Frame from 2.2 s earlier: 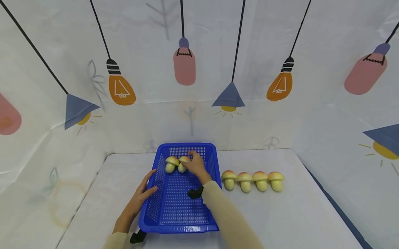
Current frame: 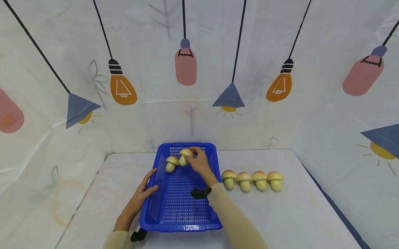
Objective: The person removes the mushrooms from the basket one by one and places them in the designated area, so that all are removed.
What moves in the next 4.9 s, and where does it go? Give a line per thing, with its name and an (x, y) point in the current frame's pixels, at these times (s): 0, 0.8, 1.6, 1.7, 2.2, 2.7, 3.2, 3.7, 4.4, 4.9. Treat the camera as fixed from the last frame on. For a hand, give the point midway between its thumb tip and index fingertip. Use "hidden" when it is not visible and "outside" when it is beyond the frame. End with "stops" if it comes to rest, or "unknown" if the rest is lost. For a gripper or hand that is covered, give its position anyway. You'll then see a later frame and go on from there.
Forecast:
yellow toy mushroom with reddish cap: (185, 157) (196, 150) (208, 147) (209, 147) (218, 149) (223, 153) (228, 157) (233, 162) (245, 166) (255, 172)
right hand: (187, 154) (197, 147) (210, 143) (212, 143) (222, 147) (227, 150) (232, 155) (237, 159) (250, 164) (261, 170)

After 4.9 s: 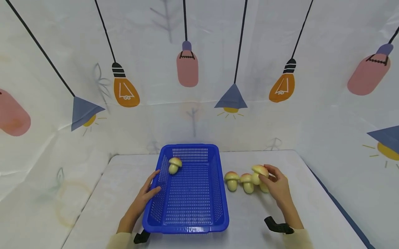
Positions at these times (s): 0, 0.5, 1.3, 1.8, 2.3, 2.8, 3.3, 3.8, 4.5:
yellow toy mushroom with reddish cap: (258, 174) (271, 177) (290, 180) (297, 181) (302, 184) (300, 185) (298, 184) stops
right hand: (264, 172) (278, 175) (297, 178) (304, 181) (308, 183) (306, 183) (303, 181) (303, 178) (289, 162)

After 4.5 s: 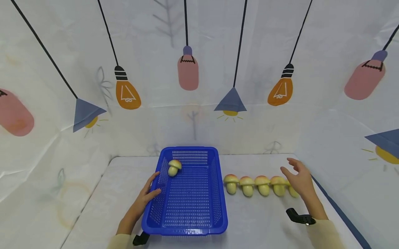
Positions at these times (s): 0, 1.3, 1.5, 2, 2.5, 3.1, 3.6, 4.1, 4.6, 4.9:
right hand: (288, 165) (206, 159) (201, 159) (190, 157) (182, 159) (181, 161) (178, 165) (174, 170) (172, 172) (170, 172)

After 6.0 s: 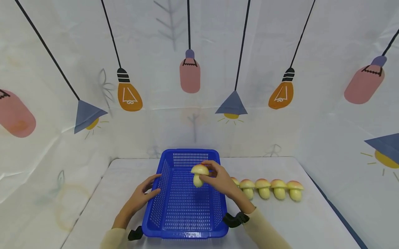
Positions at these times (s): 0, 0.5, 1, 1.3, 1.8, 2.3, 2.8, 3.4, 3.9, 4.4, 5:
yellow toy mushroom with reddish cap: (199, 174) (212, 177) (227, 179) (233, 180) (245, 183) (253, 186) (262, 187) (271, 188) (278, 187) (284, 186) (292, 184)
right hand: (200, 172) (214, 175) (230, 177) (237, 179) (249, 181) (259, 184) (267, 185) (277, 186) (283, 185) (291, 184) (297, 182)

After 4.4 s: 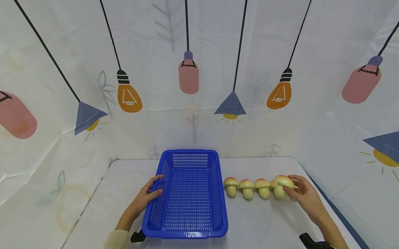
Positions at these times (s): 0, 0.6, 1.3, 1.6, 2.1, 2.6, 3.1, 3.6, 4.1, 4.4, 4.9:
yellow toy mushroom with reddish cap: (282, 185) (290, 184) (297, 184) (301, 184) (309, 184) (316, 188) (317, 190) (312, 191) stops
right hand: (289, 184) (296, 182) (303, 183) (307, 183) (314, 184) (323, 185) (323, 187) (319, 187) stops

